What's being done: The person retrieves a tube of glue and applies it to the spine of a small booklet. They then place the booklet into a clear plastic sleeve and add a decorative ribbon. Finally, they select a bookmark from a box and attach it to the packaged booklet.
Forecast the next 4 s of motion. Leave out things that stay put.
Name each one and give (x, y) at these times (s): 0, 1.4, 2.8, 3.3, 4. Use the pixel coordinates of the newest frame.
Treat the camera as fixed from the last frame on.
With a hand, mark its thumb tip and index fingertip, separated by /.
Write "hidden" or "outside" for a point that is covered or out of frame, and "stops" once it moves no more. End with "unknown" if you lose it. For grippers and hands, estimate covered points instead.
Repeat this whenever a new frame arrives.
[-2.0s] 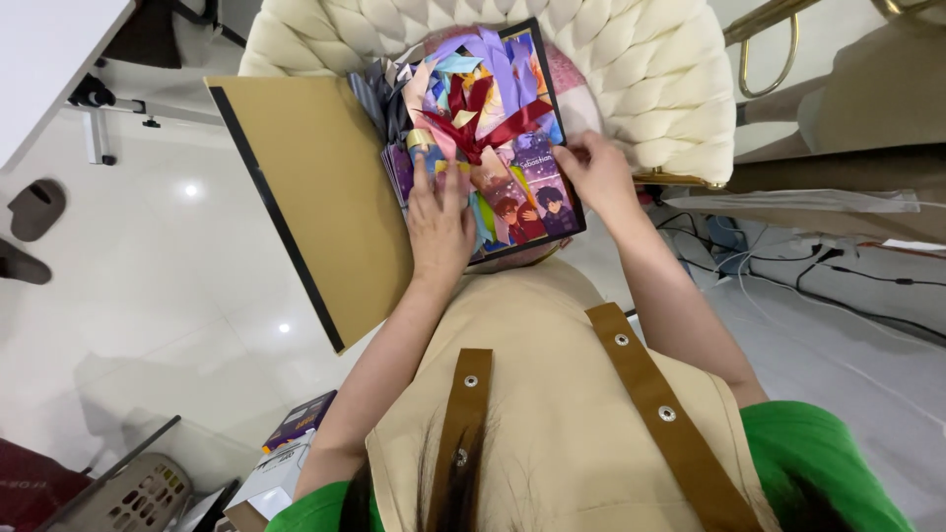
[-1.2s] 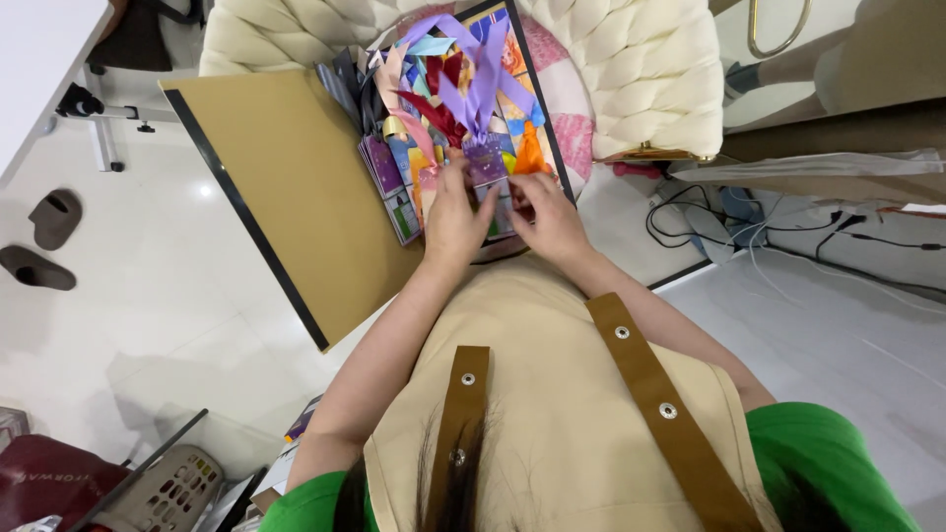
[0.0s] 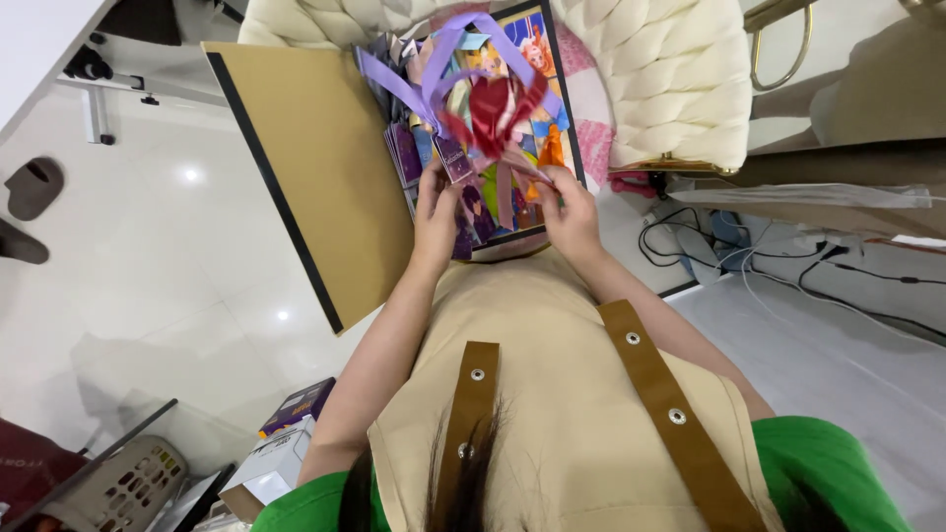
bunch of bookmarks with red and purple ribbons: (470, 170) (423, 180) (415, 176) (402, 180) (426, 174)
pink bookmarks with pink ribbons: hidden (490, 78) (449, 180) (407, 159) (430, 166)
left hand: (457, 180)/(452, 155) (431, 174)/(430, 175) (417, 137)/(443, 125) (431, 168)/(428, 155) (456, 183)/(422, 155)
right hand: (533, 183)/(531, 170) (511, 124)/(502, 97) (442, 115)/(447, 122) (518, 84)/(512, 51) (537, 200)/(538, 191)

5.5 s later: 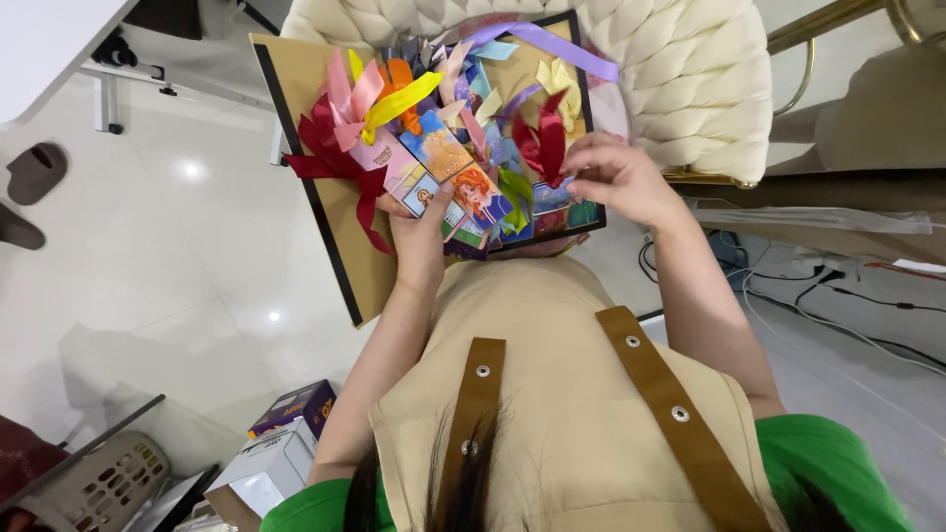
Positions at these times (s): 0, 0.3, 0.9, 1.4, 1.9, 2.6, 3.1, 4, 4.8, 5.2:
bunch of bookmarks with red and purple ribbons: (402, 192) (408, 194) (402, 202) (401, 205) (401, 207) (406, 201) (402, 211) (391, 209) (477, 145) (499, 154)
pink bookmarks with pink ribbons: (408, 177) (412, 176) (409, 190) (410, 198) (409, 202) (414, 198) (409, 212) (401, 204) hidden hidden
bookmarks with orange ribbons: (455, 170) (462, 171) (455, 179) (453, 184) (451, 187) (456, 184) (448, 185) (438, 190) hidden hidden
bookmark stack with dark red ribbons: (553, 199) (562, 204) (557, 205) (566, 161) (571, 157) hidden hidden hidden hidden hidden
bookmark stack with light blue ribbons: hidden hidden hidden hidden (509, 167) (552, 163) (538, 179) (542, 195) stops
Harvey bookmark stack with green and blue ribbons: hidden hidden hidden hidden hidden hidden (507, 198) (512, 101) (610, 128) (626, 164)
left hand: (460, 171)/(425, 185) (464, 171)/(423, 189) (457, 192)/(421, 173) (445, 197)/(423, 179) (455, 198)/(420, 184) (458, 195)/(431, 184) (443, 207)/(377, 194) (435, 202)/(388, 188) (499, 175)/(461, 128) (522, 146)/(495, 113)
right hand: (568, 189)/(563, 165) (583, 196)/(580, 181) (582, 185)/(582, 167) (579, 129)/(572, 98) (503, 173)/(507, 139) (550, 160)/(567, 159) (537, 152)/(557, 104) (530, 125)/(540, 124) (628, 161)/(649, 160) (651, 177)/(671, 150)

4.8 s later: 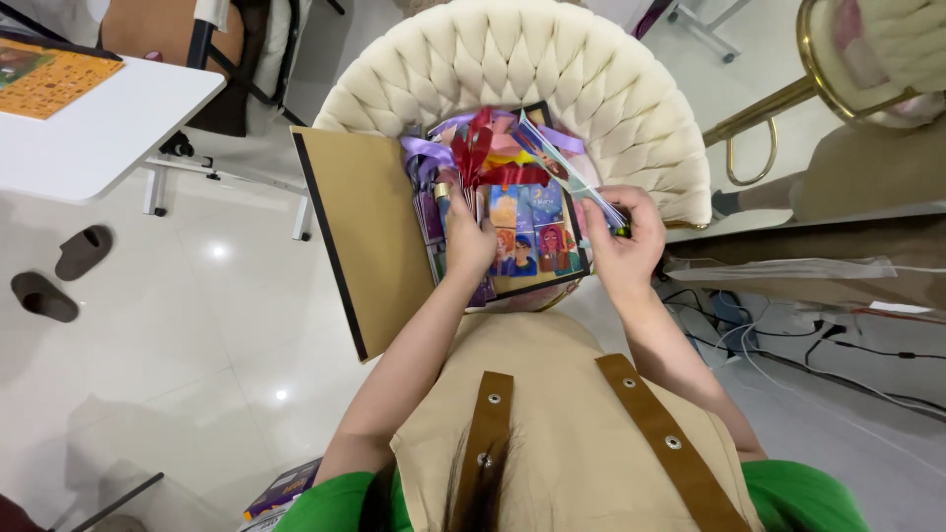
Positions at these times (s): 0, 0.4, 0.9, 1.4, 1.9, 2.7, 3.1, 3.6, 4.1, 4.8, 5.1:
Harvey bookmark stack with green and blue ribbons: (565, 168) (584, 199) (562, 276) (551, 272) (547, 276) (536, 268) (525, 278) (529, 271) (534, 265) (532, 317) (526, 312)
left hand: (489, 223)/(456, 186) (505, 195)/(483, 172) (561, 271)/(581, 270) (559, 286)/(551, 241) (556, 283)/(546, 236) (535, 264)/(534, 228) (528, 270)/(541, 242) (536, 276)/(528, 240) (536, 279)/(531, 237) (529, 321)/(553, 309) (528, 309)/(556, 297)
right hand: (587, 198)/(604, 196) (612, 212)/(625, 190) (598, 231)/(622, 180) (568, 253)/(577, 216) (559, 257)/(572, 215) (552, 250)/(565, 213) (586, 222)/(558, 209) (560, 246)/(575, 203) (578, 233)/(587, 223) (654, 174)/(600, 180) (655, 201)/(610, 202)

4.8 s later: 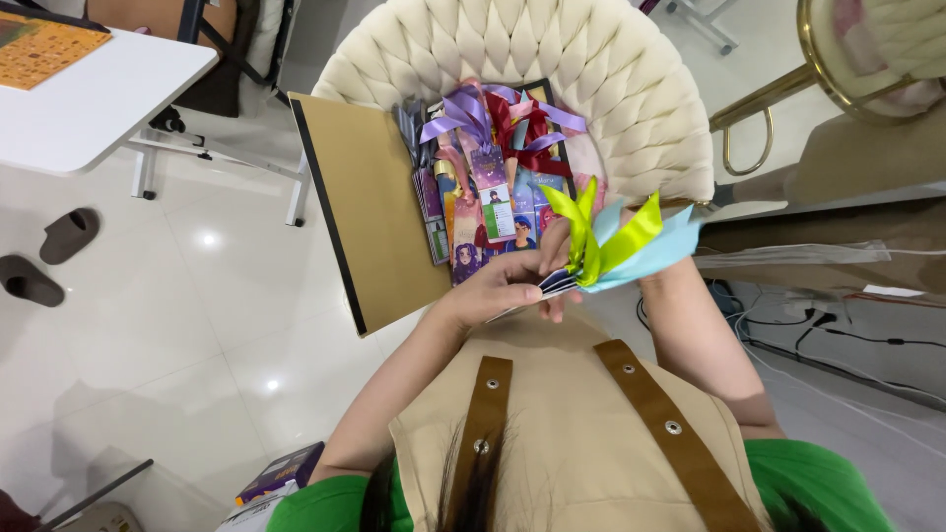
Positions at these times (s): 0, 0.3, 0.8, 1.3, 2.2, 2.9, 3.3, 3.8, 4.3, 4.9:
Harvey bookmark stack with green and blue ribbons: (538, 291) (532, 286) (551, 251) (556, 250) (511, 170) (520, 192) stops
Harvey bookmark with green ribbon: hidden hidden hidden (629, 185) (717, 191) (625, 226) (547, 283) (556, 464) outside (449, 296)
left hand: (536, 294)/(560, 283) (535, 282)/(562, 272) (541, 257)/(575, 238) (546, 255)/(577, 243) (525, 175)/(504, 129) (616, 250)/(618, 242) (512, 329)/(544, 285) (512, 383)/(525, 369) outside (426, 319)/(431, 319)
right hand: (669, 139)/(613, 146) (670, 166)/(623, 169) (671, 168)/(642, 167) (722, 121)/(707, 120) (813, 101)/(806, 100) (617, 223)/(636, 166) (553, 232)/(566, 273) outside outside (529, 319)/(547, 277)

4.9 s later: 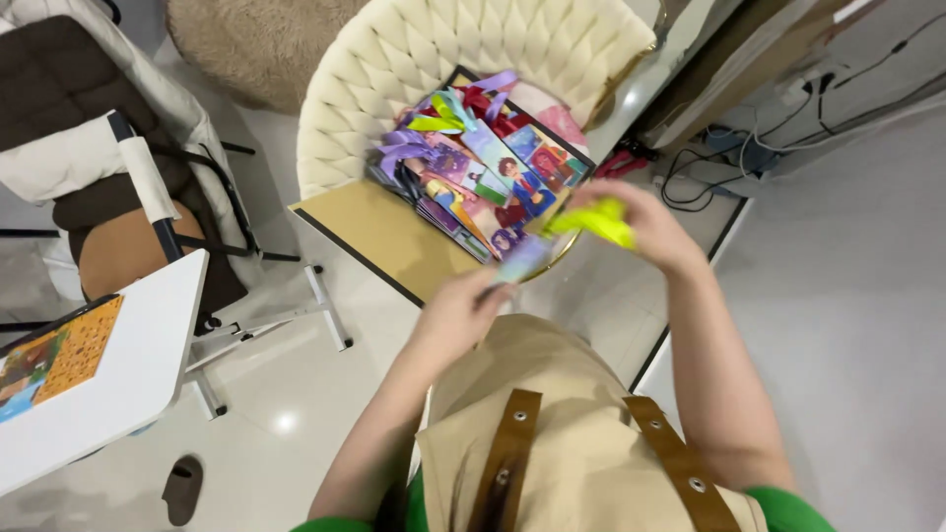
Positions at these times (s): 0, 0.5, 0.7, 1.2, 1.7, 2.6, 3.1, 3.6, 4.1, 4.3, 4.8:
Harvey bookmark stack with green and blue ribbons: (507, 167) (497, 156) (513, 183) (646, 296) (715, 344) (714, 344) (709, 357) (706, 350) (697, 346) (699, 345) (717, 349)
Harvey bookmark with green ribbon: (514, 266) (417, 234) (442, 213) (639, 276) (712, 324) (714, 332) (715, 339) (707, 322) (698, 318) (703, 318) (727, 332)
Harvey bookmark with blue ribbon: hidden hidden hidden hidden hidden (777, 342) (945, 303) (882, 382) (815, 382) (822, 378) (874, 378)
Harvey bookmark with green ribbon: hidden hidden hidden hidden hidden hidden (727, 359) (724, 348) (719, 346) (721, 344) (753, 351)
left hand: (512, 294)/(515, 292) (440, 230)/(441, 216) (494, 223)/(476, 205) (647, 244)/(684, 285) (736, 308)/(743, 338) (743, 326)/(744, 353) (734, 334)/(749, 370) (714, 312)/(755, 361) (712, 305)/(750, 354) (717, 304)/(749, 354) (738, 321)/(753, 371)
right hand: (591, 237)/(578, 193) (469, 157)/(489, 128) (488, 177)/(513, 141) (685, 244)/(697, 234) (804, 303)/(829, 304) (838, 305)/(840, 309) outside outside/(923, 302) (775, 309)/(793, 302) (780, 311)/(803, 311) (839, 312)/(846, 319)

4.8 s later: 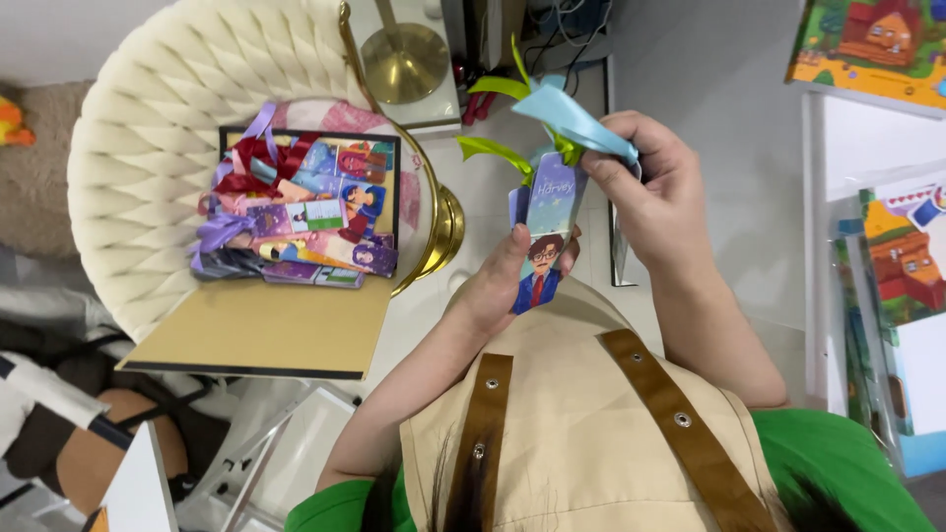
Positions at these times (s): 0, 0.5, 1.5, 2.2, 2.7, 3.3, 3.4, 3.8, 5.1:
Harvey bookmark stack with green and blue ribbons: (541, 244) (567, 262) (803, 376) (783, 350) (750, 311) (665, 295) (656, 294) (638, 297) (653, 314)
Harvey bookmark with green ribbon: (522, 229) (558, 233) (866, 328) (856, 303) (806, 233) (681, 213) (670, 216) (653, 220) (674, 247)
Harvey bookmark with blue ribbon: (636, 199) (696, 230) outside outside outside (796, 309) (789, 279) (824, 228) (827, 230)
Harvey bookmark with green ribbon: (548, 233) (584, 261) outside outside outside stops
left hand: (516, 216)/(571, 246) (566, 213)/(623, 233) (923, 345)/(913, 392) (910, 312)/(897, 356) (845, 230)/(844, 286) (715, 210)/(720, 243) (701, 210)/(710, 242) (668, 209)/(694, 250) (689, 245)/(704, 273)
right hand: (576, 158)/(585, 161) (619, 221)/(641, 219) outside outside outside (856, 255)/(912, 190) (860, 236)/(919, 185) (936, 210)/outside (863, 209)/(883, 146)

